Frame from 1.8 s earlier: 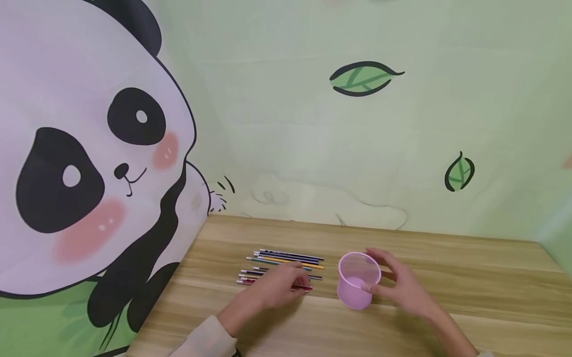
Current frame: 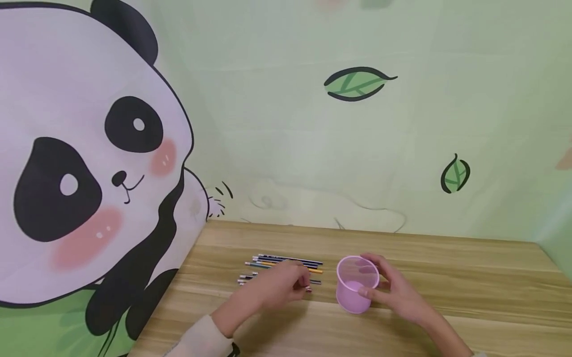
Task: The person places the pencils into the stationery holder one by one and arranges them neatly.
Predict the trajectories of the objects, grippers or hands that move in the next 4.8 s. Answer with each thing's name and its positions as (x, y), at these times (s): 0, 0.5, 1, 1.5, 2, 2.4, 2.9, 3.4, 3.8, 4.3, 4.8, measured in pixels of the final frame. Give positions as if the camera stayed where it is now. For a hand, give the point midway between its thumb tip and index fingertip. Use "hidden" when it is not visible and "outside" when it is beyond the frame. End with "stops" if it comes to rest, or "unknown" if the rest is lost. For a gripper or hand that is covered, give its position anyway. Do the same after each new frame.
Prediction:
red and silver striped pencil: (281, 294) (299, 283) (321, 266) (351, 243) (358, 259) (357, 266) stops
left hand: (301, 282) (317, 256) (328, 235) (346, 214) (350, 227) (351, 232) (349, 233) (343, 231) (344, 231) (325, 246) (300, 281)

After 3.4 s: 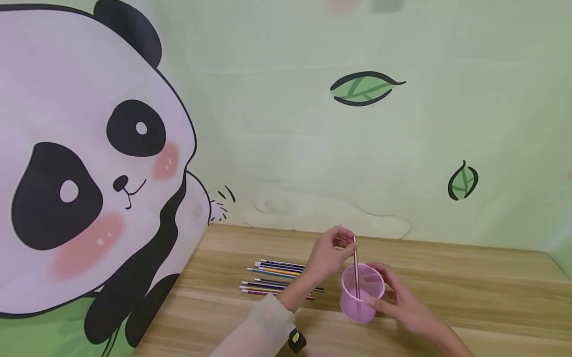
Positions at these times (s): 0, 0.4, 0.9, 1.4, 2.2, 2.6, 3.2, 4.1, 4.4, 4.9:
red pencil: (273, 296) (273, 296) (273, 296) (273, 296) (280, 296) (280, 297) (277, 305) (275, 309) stops
left hand: (347, 237) (348, 237) (329, 253) (303, 288) (306, 291) (306, 293) (303, 299) stops

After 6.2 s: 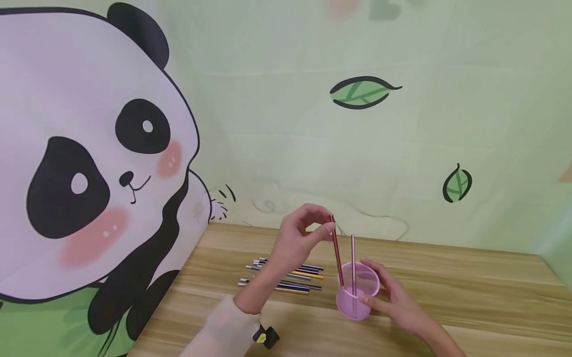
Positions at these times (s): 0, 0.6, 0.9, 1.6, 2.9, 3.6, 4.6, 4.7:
red pencil: (337, 251) (348, 254) (349, 265) (350, 275) stops
left hand: (327, 219) (336, 220) (341, 229) (344, 237) (321, 249) (297, 282) stops

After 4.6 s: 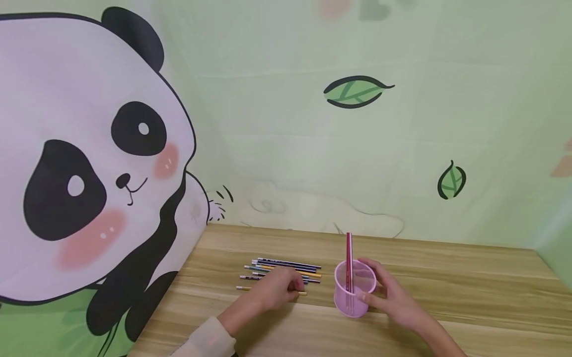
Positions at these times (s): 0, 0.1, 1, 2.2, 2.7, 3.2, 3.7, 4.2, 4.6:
yellow pencil: (272, 291) (271, 292) (272, 296) (280, 298) (309, 277) (334, 259) (337, 247) (343, 259) (346, 270)
left hand: (296, 284) (296, 285) (296, 284) (302, 274) (318, 251) (329, 229) (326, 217) (335, 227) (340, 233)

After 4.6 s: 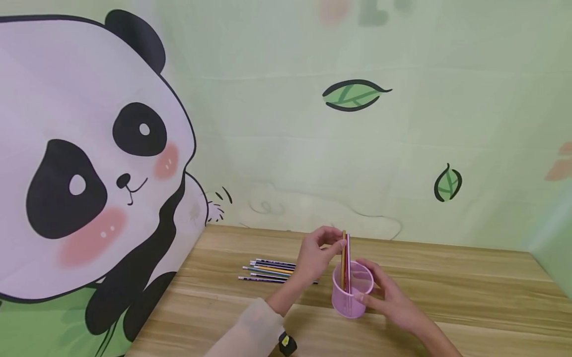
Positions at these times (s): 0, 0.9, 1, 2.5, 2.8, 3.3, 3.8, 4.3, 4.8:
dark blue patterned pencil: (270, 281) (270, 281) (270, 281) (272, 283) (270, 290) (276, 295) (294, 287) (324, 279) (342, 255)
left hand: (338, 234) (335, 241) (330, 243) (295, 279) (295, 282) (299, 278) (312, 261) (333, 252) (338, 227)

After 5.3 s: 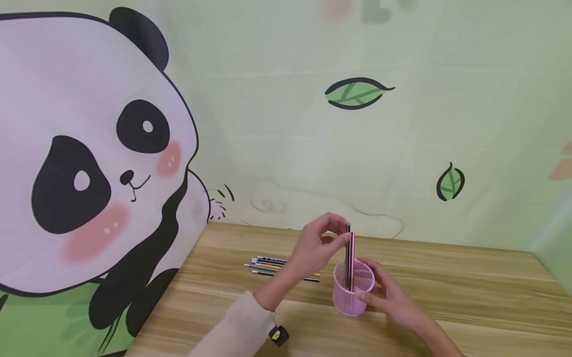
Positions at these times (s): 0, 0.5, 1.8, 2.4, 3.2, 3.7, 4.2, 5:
black pencil: (286, 277) (286, 277) (286, 277) (286, 277) (286, 282) (302, 275) (328, 255) (343, 249)
left hand: (341, 227) (344, 234) (310, 262) (306, 274) (310, 272) (319, 255) (330, 227) (337, 219)

